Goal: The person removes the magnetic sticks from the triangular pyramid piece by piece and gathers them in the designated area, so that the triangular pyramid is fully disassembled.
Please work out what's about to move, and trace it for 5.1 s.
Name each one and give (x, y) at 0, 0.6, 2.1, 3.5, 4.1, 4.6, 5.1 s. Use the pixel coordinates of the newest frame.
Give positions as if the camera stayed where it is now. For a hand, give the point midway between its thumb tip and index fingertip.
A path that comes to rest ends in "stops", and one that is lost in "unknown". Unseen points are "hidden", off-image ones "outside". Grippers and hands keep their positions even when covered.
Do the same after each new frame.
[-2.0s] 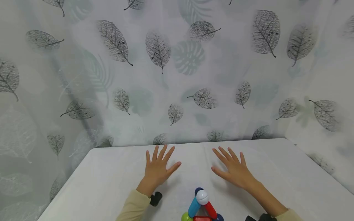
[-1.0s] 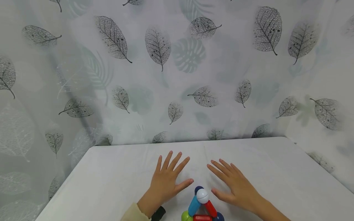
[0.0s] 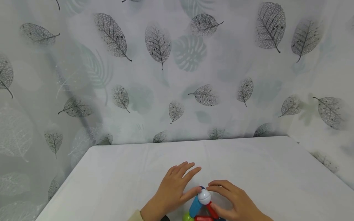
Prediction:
white magnetic ball: (204, 196) (204, 197) (188, 187) (175, 192) hidden hidden hidden
lime green magnetic stick: hidden hidden (197, 190) (188, 192) (192, 192) stops
light blue magnetic stick: (195, 207) (195, 210) (188, 203) (182, 205) stops
red magnetic stick: (212, 210) (212, 207) (210, 206) (211, 206) (213, 207) (218, 207) (222, 206)
left hand: (203, 178) (210, 198) (192, 187) (188, 197) (193, 210) stops
right hand: (210, 197) (210, 204) (209, 202) (209, 200) (209, 202) (215, 200) (223, 198)

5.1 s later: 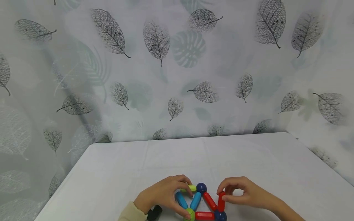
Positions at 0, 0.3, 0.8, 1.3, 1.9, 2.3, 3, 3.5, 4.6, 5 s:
white magnetic ball: hidden hidden hidden hidden (184, 189) (187, 190) (197, 196) (206, 203) (204, 206) (204, 206)
lime green magnetic stick: (191, 188) (191, 188) (191, 188) (191, 188) (197, 189) (201, 190) (210, 195) (220, 200) stops
light blue magnetic stick: (181, 201) (181, 201) (181, 201) (181, 201) (192, 203) (196, 204) (207, 209) (216, 215) stops
light blue magnetic stick: (196, 201) (196, 201) (196, 201) (196, 201) (206, 201) (210, 202) (221, 207) (232, 216) stops
dark blue magnetic ball: (201, 188) (201, 188) (201, 188) (201, 188) (210, 188) (214, 189) (223, 192) (231, 200) stops
dark blue magnetic ball: (221, 216) (221, 216) (221, 216) (221, 216) (232, 214) (237, 215) (250, 218) hidden hidden hidden
lime green magnetic ball: (190, 214) (190, 214) (190, 215) (190, 214) (200, 215) (205, 216) (218, 219) hidden hidden hidden
red magnetic stick: (221, 202) (225, 202) (229, 207) (230, 206) (239, 205) (243, 208) (254, 213) (271, 209) stops
red magnetic stick: (210, 201) (210, 201) (210, 201) (210, 201) (220, 201) (225, 201) (236, 207) hidden hidden hidden
red magnetic stick: (205, 216) (205, 216) (205, 216) (205, 216) (216, 215) (221, 216) (233, 219) hidden hidden hidden
left hand: (192, 206) (192, 206) (192, 206) (194, 203) (191, 191) (191, 192) (201, 197) (210, 204) (208, 207) (208, 208)
right hand: (223, 194) (229, 195) (234, 201) (230, 207) (240, 206) (241, 201) (221, 192) (215, 203) (213, 201) (213, 197)

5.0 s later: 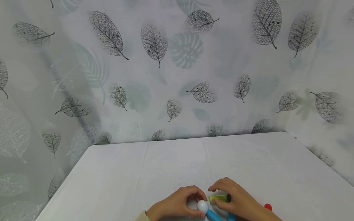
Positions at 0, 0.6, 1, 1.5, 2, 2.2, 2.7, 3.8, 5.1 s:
white magnetic ball: (202, 206) (202, 207) (203, 207) (200, 205) (197, 199) (193, 194) (184, 178) (174, 155) (173, 153)
red magnetic stick: (268, 208) (268, 208) (268, 208) (268, 208) (268, 208) (268, 208) hidden hidden (268, 217)
left hand: (207, 208) (206, 208) (207, 209) (205, 206) (202, 200) (198, 194) (188, 179) (177, 155) (177, 154)
right hand: (212, 197) (211, 213) (210, 217) (210, 217) (213, 210) (217, 209) (220, 202) (222, 202) (225, 199)

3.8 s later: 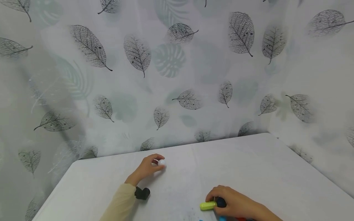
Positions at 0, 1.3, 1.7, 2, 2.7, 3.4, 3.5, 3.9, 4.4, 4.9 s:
lime green magnetic stick: (208, 206) (207, 206) (208, 205) (208, 205) (205, 205) (199, 206) (198, 206) (198, 204) (196, 201) (191, 183)
light blue magnetic stick: (222, 218) (223, 216) (222, 216) (223, 217) (220, 217) (213, 217) stops
dark blue magnetic ball: (221, 202) (221, 201) (221, 201) (221, 201) (219, 201) (210, 201) stops
dark blue magnetic ball: hidden hidden hidden outside outside (242, 220) stops
red magnetic stick: (241, 219) (237, 216) (238, 216) (238, 216) (235, 216) (229, 215) stops
left hand: (166, 163) (166, 162) (172, 167) (181, 175) (200, 197) (204, 206) (204, 207) (204, 206) (203, 204) (197, 184)
right hand: (212, 207) (214, 203) (215, 204) (216, 205) (213, 202) (208, 201) stops

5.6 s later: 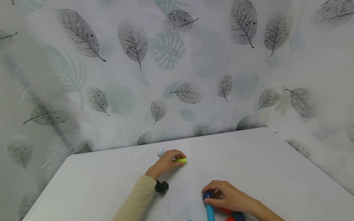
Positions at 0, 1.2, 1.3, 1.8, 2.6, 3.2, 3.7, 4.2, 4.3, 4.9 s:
light blue magnetic stick: hidden hidden hidden hidden (198, 214) (198, 206) (199, 204) (199, 200) (197, 195) (190, 179)
light blue magnetic stick: (210, 212) (210, 212) (210, 212) (210, 212) (212, 205) (212, 197) stops
dark blue magnetic ball: (207, 197) (208, 197) (208, 197) (209, 199) (211, 190) (212, 184) (212, 181) stops
dark blue magnetic ball: (238, 216) (238, 217) (238, 217) (238, 215) (239, 211) (238, 206) hidden hidden hidden hidden
red magnetic stick: (230, 219) hidden hidden hidden (226, 216) (225, 209) (222, 208) stops
left hand: (186, 162) (184, 155) (184, 155) (187, 163) (200, 184) (203, 206) (203, 205) (204, 201) (203, 196) (194, 178)
right hand: (205, 198) (205, 199) (205, 199) (207, 195) (212, 192) (213, 186) (210, 210) stops

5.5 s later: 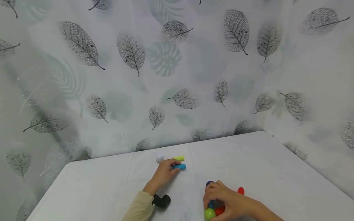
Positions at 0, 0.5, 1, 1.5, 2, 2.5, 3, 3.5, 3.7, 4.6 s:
dark blue magnetic ball: (210, 184) (209, 184) (210, 186) (211, 186) (207, 190) (203, 191) (202, 193) (201, 193) stops
dark blue magnetic ball: hidden hidden (237, 208) (237, 207) hidden hidden hidden hidden hidden (227, 180)
lime green magnetic ball: (210, 215) (209, 215) (210, 215) (210, 215) (221, 219) (220, 220) outside (222, 220) (223, 216) hidden
red magnetic stick: (241, 192) (240, 191) hidden hidden hidden (225, 178) (225, 178) (223, 177) (221, 176) (220, 171)
red magnetic stick: hidden hidden (220, 192) (220, 192) (220, 192) (216, 193) (216, 192) (216, 191) (216, 189) (215, 182)
red magnetic stick: (220, 211) (220, 211) (223, 210) (223, 210) (227, 209) (225, 210) (226, 211) (226, 210) hidden hidden
left hand: (182, 168) (181, 168) (183, 165) (194, 172) (204, 186) (207, 192) (206, 194) stops
right hand: (209, 215) (209, 216) (211, 194) (217, 193) (214, 193) (210, 194) (210, 193) (209, 193) (207, 199) (205, 201)

